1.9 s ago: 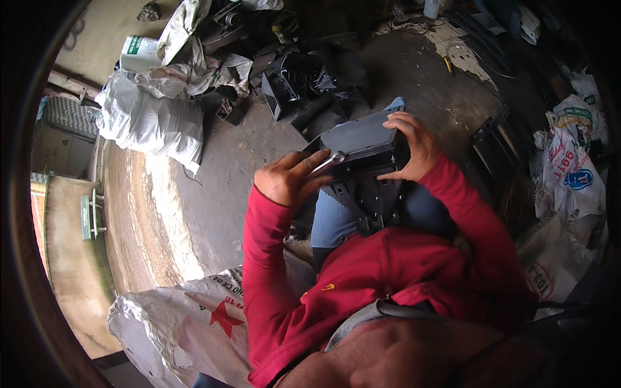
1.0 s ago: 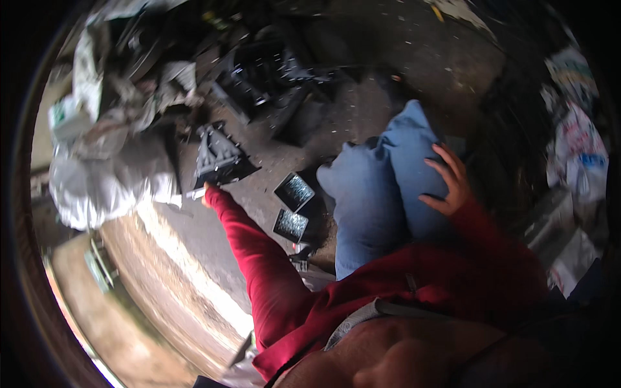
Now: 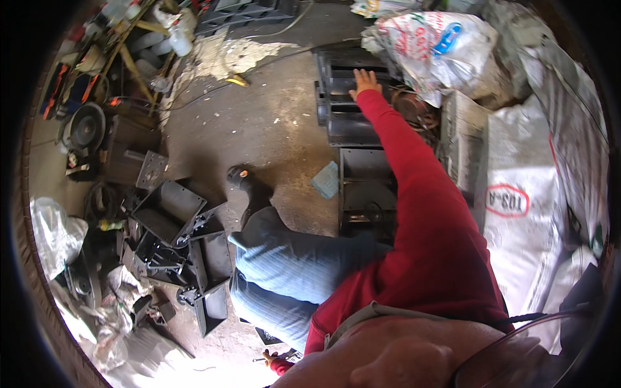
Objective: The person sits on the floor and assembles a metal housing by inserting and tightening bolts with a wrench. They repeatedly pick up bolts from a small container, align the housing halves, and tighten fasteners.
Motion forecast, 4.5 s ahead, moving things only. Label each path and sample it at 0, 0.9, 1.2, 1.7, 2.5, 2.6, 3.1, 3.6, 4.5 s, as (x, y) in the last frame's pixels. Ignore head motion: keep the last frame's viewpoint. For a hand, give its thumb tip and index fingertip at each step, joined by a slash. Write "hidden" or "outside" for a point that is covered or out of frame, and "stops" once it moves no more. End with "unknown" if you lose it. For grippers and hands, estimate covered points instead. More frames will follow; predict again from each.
small silver wrench: (261, 360) (323, 332) (321, 331) hidden hidden hidden hidden hidden hidden
black curved flanged housing half: (354, 99) (272, 241) (278, 313) (286, 315) (282, 307) stops
left hand: (271, 339)/(270, 339) (317, 332)/(302, 330) (328, 340)/(320, 337) unknown
right hand: (351, 93)/(355, 70) (270, 212)/(248, 195) (287, 320)/(263, 324) (273, 319)/(258, 320) (238, 242)/(227, 239) (236, 243)/(225, 240) (239, 243)/(228, 239) (240, 246)/(230, 246) (231, 296)/(198, 286)

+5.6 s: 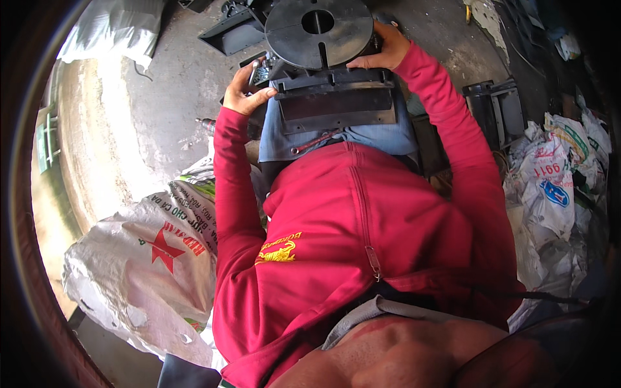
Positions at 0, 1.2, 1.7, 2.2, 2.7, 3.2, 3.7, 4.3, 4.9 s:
small silver wrench: (254, 72) (274, 62) (204, 90) hidden hidden hidden hidden (315, 137) hidden
black curved flanged housing half: (335, 100) (334, 107) (317, 98) (306, 95) stops
black pedestal with round slotted base: (318, 41) (331, 60) (332, 61) (339, 67) stops
handful of silver bolts: hidden hidden hidden hidden hidden hidden (266, 69) (327, 137) (369, 140)
left hand: (274, 90)/(257, 57) (299, 107)/(280, 53) (217, 88)/(219, 84) (262, 77)/(260, 77) (275, 74)/(274, 70) (280, 79)/(275, 78) (275, 66)/(272, 66) (307, 145)/(315, 130) (242, 96)/(242, 99)
right hand: (352, 70)/(342, 23) (390, 98)/(391, 46) (404, 108)/(401, 47) (433, 56)/(433, 37) (463, 65)/(464, 50) (525, 112)/(495, 90) (471, 149)/(439, 146) (325, 108)/(299, 127) (359, 123)/(341, 126)

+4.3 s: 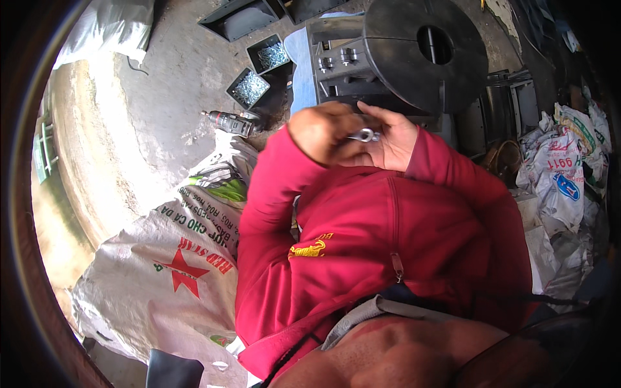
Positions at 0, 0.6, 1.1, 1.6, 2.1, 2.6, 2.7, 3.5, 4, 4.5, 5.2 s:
small silver wrench: (361, 136) hidden hidden hidden (311, 114) (352, 136) (355, 132) (348, 146) (316, 128) (314, 132) (294, 129)
handful of silver bolts: (375, 137) (408, 136) (405, 134) (387, 133) (373, 132) (377, 131) (376, 131) (375, 128) (357, 132) (358, 135) hidden
left hand: (351, 144)/(362, 128) (250, 83)/(250, 86) (256, 86)/(252, 88) (241, 84)/(241, 87) (329, 122)/(331, 116) (359, 136)/(367, 122) (361, 134)/(364, 122) (354, 135)/(356, 128) (338, 120)/(329, 120) (336, 119)/(329, 116) (315, 113)/(313, 108)
right hand: (367, 102)/(338, 122) (397, 117)/(377, 120) (398, 118)/(376, 121) (381, 108)/(352, 112) (370, 101)/(339, 110) (369, 101)/(338, 107) (368, 100)/(338, 105) (364, 102)/(332, 106) (346, 121)/(337, 117) (344, 119)/(335, 117) (349, 102)/(340, 103)

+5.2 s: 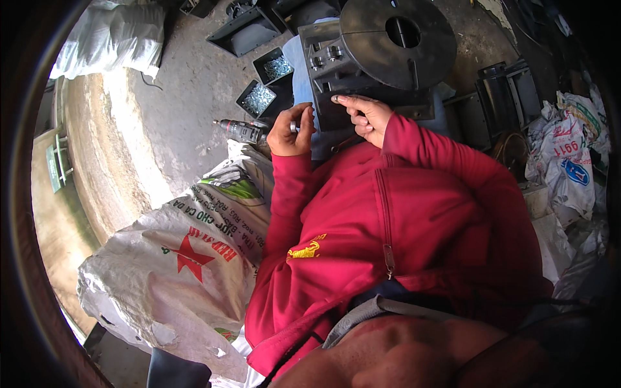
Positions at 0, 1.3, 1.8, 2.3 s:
small silver wrench: (293, 126) (279, 121) (297, 113) (309, 114)
left hand: (311, 111)/(309, 106) (304, 104)/(298, 103) (319, 92)/(308, 88) (318, 95)/(319, 92)
right hand: (342, 99)/(335, 102) (340, 85)/(341, 96) (337, 87)/(346, 95) (338, 91)/(341, 99)

